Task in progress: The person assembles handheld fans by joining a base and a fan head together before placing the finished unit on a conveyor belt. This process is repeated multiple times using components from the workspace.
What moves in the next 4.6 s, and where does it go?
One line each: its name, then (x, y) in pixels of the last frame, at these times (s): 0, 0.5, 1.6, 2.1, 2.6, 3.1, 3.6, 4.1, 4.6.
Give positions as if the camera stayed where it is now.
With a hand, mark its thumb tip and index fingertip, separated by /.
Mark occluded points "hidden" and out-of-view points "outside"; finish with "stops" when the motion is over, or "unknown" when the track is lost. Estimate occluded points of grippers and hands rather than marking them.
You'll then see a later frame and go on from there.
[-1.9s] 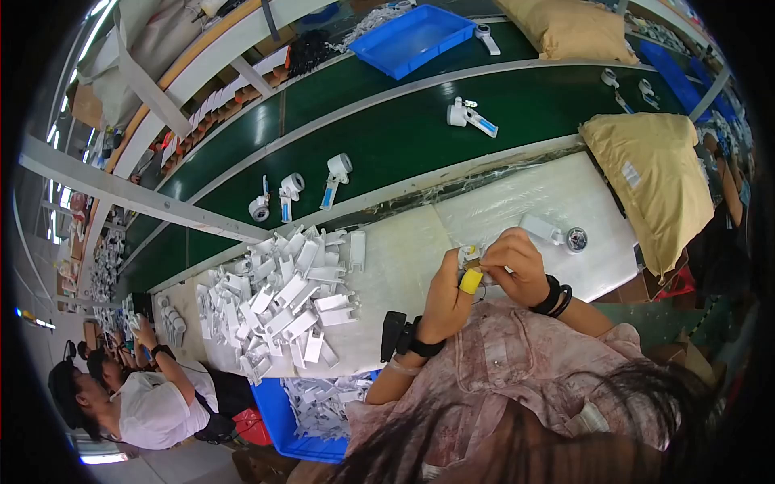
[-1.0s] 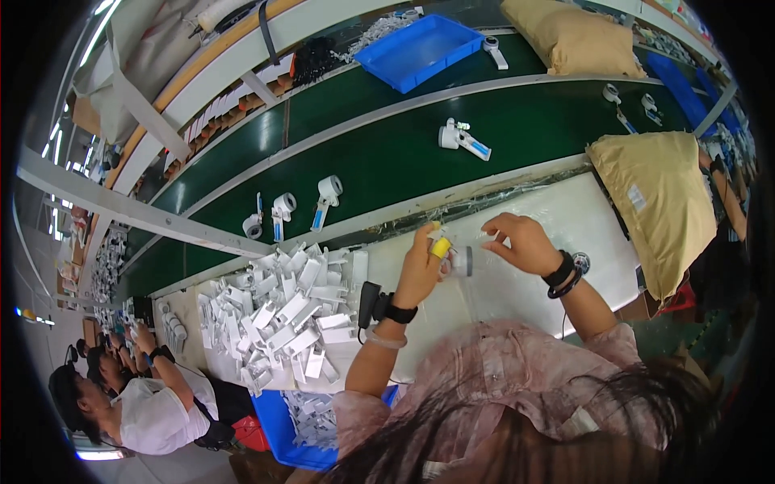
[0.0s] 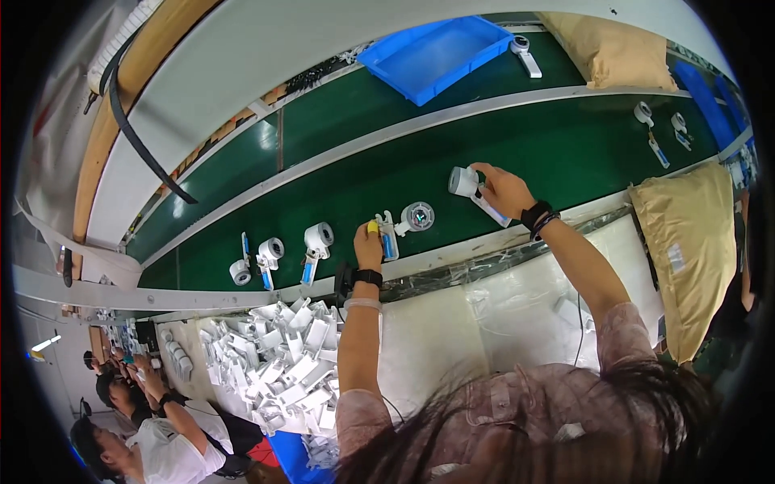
white handheld fan with blue battery: (401, 226) (413, 227) (403, 237) (397, 236) (371, 232) stops
white handheld fan with blue battery: (476, 191) (480, 195) (468, 201) (468, 205) (478, 254) (491, 366) (510, 462) (501, 442) (506, 462)
left hand: (377, 224)/(380, 220) (397, 224)/(401, 231) (389, 228)/(391, 231) (381, 226)/(383, 228) (459, 267)/(445, 240) (484, 324)/(487, 315) (522, 398)/(530, 389) (491, 386)/(499, 369) (499, 404)/(504, 381)
right hand: (488, 190)/(480, 166) (494, 203)/(490, 177) (489, 209)/(485, 181) (487, 212)/(483, 185) (492, 229)/(479, 228) (526, 315)/(507, 310) (521, 406)/(522, 395) (523, 389)/(529, 380) (525, 407)/(526, 409)

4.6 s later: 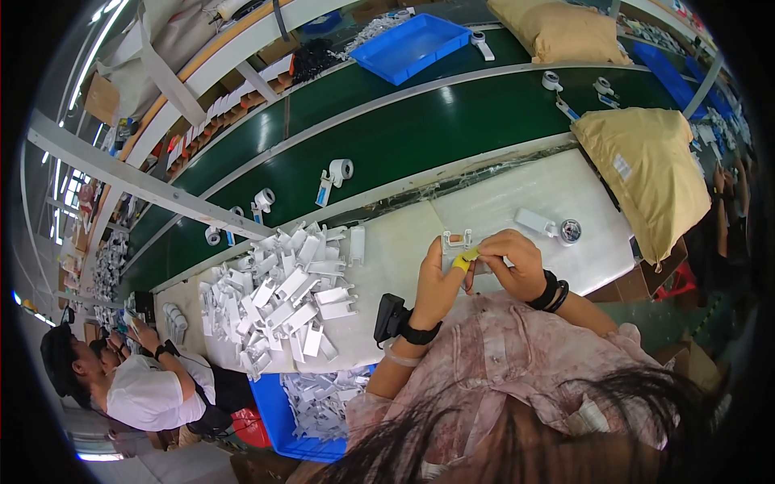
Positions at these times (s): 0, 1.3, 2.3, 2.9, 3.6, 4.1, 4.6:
left hand: (462, 263)/(461, 238) (468, 275)/(467, 251) (447, 249)/(460, 246) (429, 249)/(441, 232) (441, 263)/(453, 247) (449, 263)/(472, 264) (436, 231)/(458, 227)
right hand: (485, 256)/(484, 251) (481, 263)/(478, 257) (484, 272)/(480, 224) (504, 266)/(482, 218) (500, 273)/(498, 221) (484, 252)/(463, 209) (436, 227)/(440, 223)

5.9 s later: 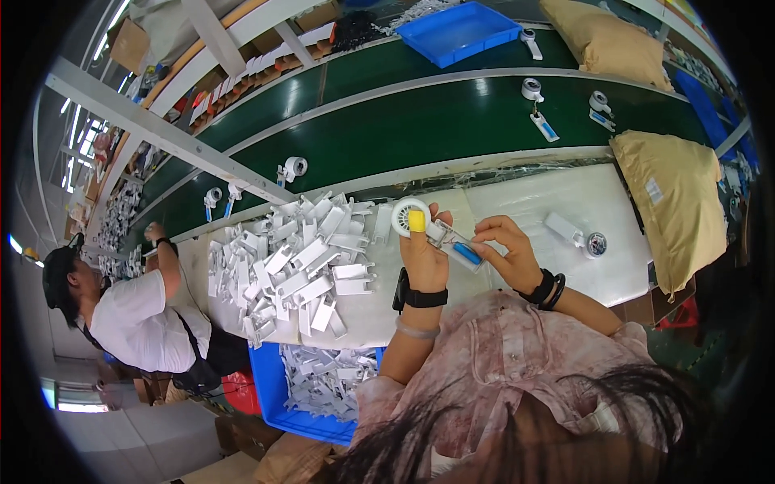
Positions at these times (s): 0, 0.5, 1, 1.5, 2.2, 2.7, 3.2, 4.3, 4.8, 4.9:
white handheld fan with blue battery: (436, 232) (438, 236) (441, 236) (444, 238) (445, 238) (443, 239) (444, 241) (397, 272) (382, 270) (382, 268)
white plastic handle cover: (383, 221) (383, 221) (383, 221) (383, 221) (383, 221) (383, 221) (383, 221) (383, 221) (392, 220) (401, 231)
left hand: (415, 214)/(419, 206) (417, 218)/(422, 210) (423, 219)/(426, 211) (424, 221)/(428, 212) (428, 222)/(429, 214) (427, 223)/(427, 214) (426, 225)/(427, 215) (372, 262)/(379, 252) (356, 263)/(365, 254) (358, 262)/(366, 253)
right hand: (480, 249)/(476, 235) (477, 250)/(474, 244) (480, 253)/(472, 247) (479, 252)/(476, 245) (479, 256)/(474, 251) (478, 264)/(469, 251) (478, 273)/(466, 252) (438, 237)/(427, 226) (407, 250)/(403, 238) (421, 252)/(416, 239)

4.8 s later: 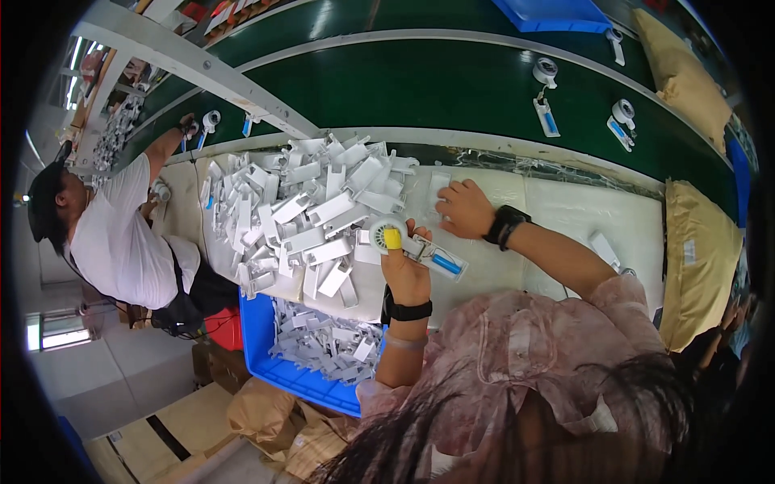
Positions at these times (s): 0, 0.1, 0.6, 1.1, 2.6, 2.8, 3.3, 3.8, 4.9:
white handheld fan with blue battery: (415, 247) (416, 245) (419, 252) (433, 256) (505, 250) (507, 249) (512, 250) (517, 244) (401, 79)
white plastic handle cover: (438, 190) (449, 208) (456, 217) (505, 262) (524, 265) (525, 263) (531, 272) (532, 270) hidden
left hand: (388, 234)/(398, 222) (390, 232)/(400, 221) (393, 236)/(404, 225) (408, 234)/(419, 224) (480, 218)/(475, 207) (483, 222)/(479, 208) (503, 237)/(479, 208) (504, 229)/(487, 204) (422, 95)/(409, 84)
right hand: (443, 225)/(441, 210) (459, 231)/(457, 216) (465, 225)/(452, 215) (520, 258)/(520, 254) (505, 276)/(520, 238) (505, 278)/(521, 235) (519, 271)/(510, 259) (521, 264)/(507, 266) (517, 245)/(516, 260)

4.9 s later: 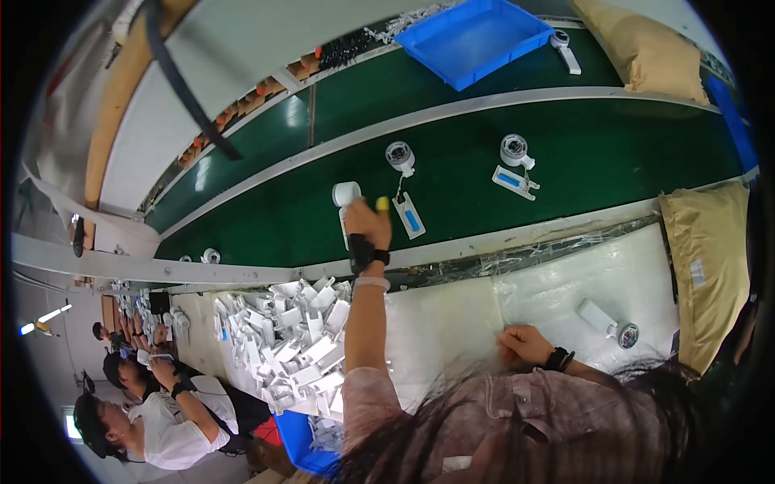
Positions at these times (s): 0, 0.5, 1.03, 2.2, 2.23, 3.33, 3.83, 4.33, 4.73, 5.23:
white handheld fan with blue battery: (346, 206) (322, 223) stops
white handheld fan with blue battery: (404, 189) (409, 191) (503, 377) (491, 381) (491, 381) (503, 398) (505, 397) (505, 398) (505, 399) (475, 378)
left hand: (376, 206)/(359, 201) (423, 220)/(412, 210) (500, 389)/(506, 368) (483, 376)/(493, 359) (484, 376)/(493, 359) (496, 404)/(507, 378) (497, 403)/(507, 381) (503, 401)/(509, 382) (499, 396)/(509, 384) (462, 373)/(473, 363)
right hand: (502, 336)/(504, 349) (501, 334)/(500, 343) (514, 352)/(509, 341) (518, 380)/(520, 377) (518, 381)/(519, 378) (514, 397)/(518, 401) (515, 398)/(517, 401) (516, 397)/(517, 400) (517, 397)/(518, 401) (486, 362)/(487, 340)

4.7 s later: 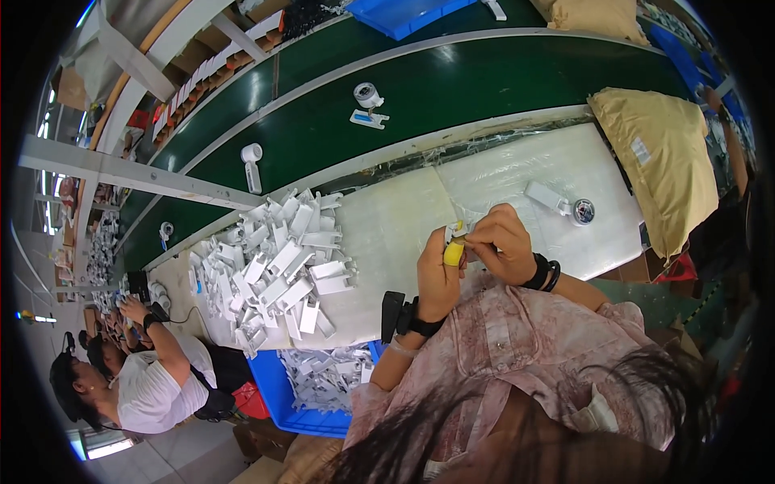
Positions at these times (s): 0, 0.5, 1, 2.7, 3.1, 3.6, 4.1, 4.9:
white handheld fan with blue battery: (458, 238) (428, 232) (393, 236) (447, 227) (447, 227) (441, 235) (410, 238) (386, 255)
white handheld fan with blue battery: (368, 106) (368, 106) (356, 116) (428, 180) stops
left hand: (454, 243)/(462, 232) (414, 230)/(424, 222) (377, 236)/(386, 229) (411, 240)/(426, 230) (431, 246)/(445, 239) (423, 239)/(446, 230) (392, 218)/(402, 205) (371, 241)/(372, 226)
right hand: (472, 243)/(471, 238) (435, 216)/(432, 196) (369, 138)/(378, 123) (483, 220)/(466, 175) (470, 215)/(446, 177) (429, 221)/(432, 197) (423, 197)/(418, 197) (416, 294)/(399, 260)

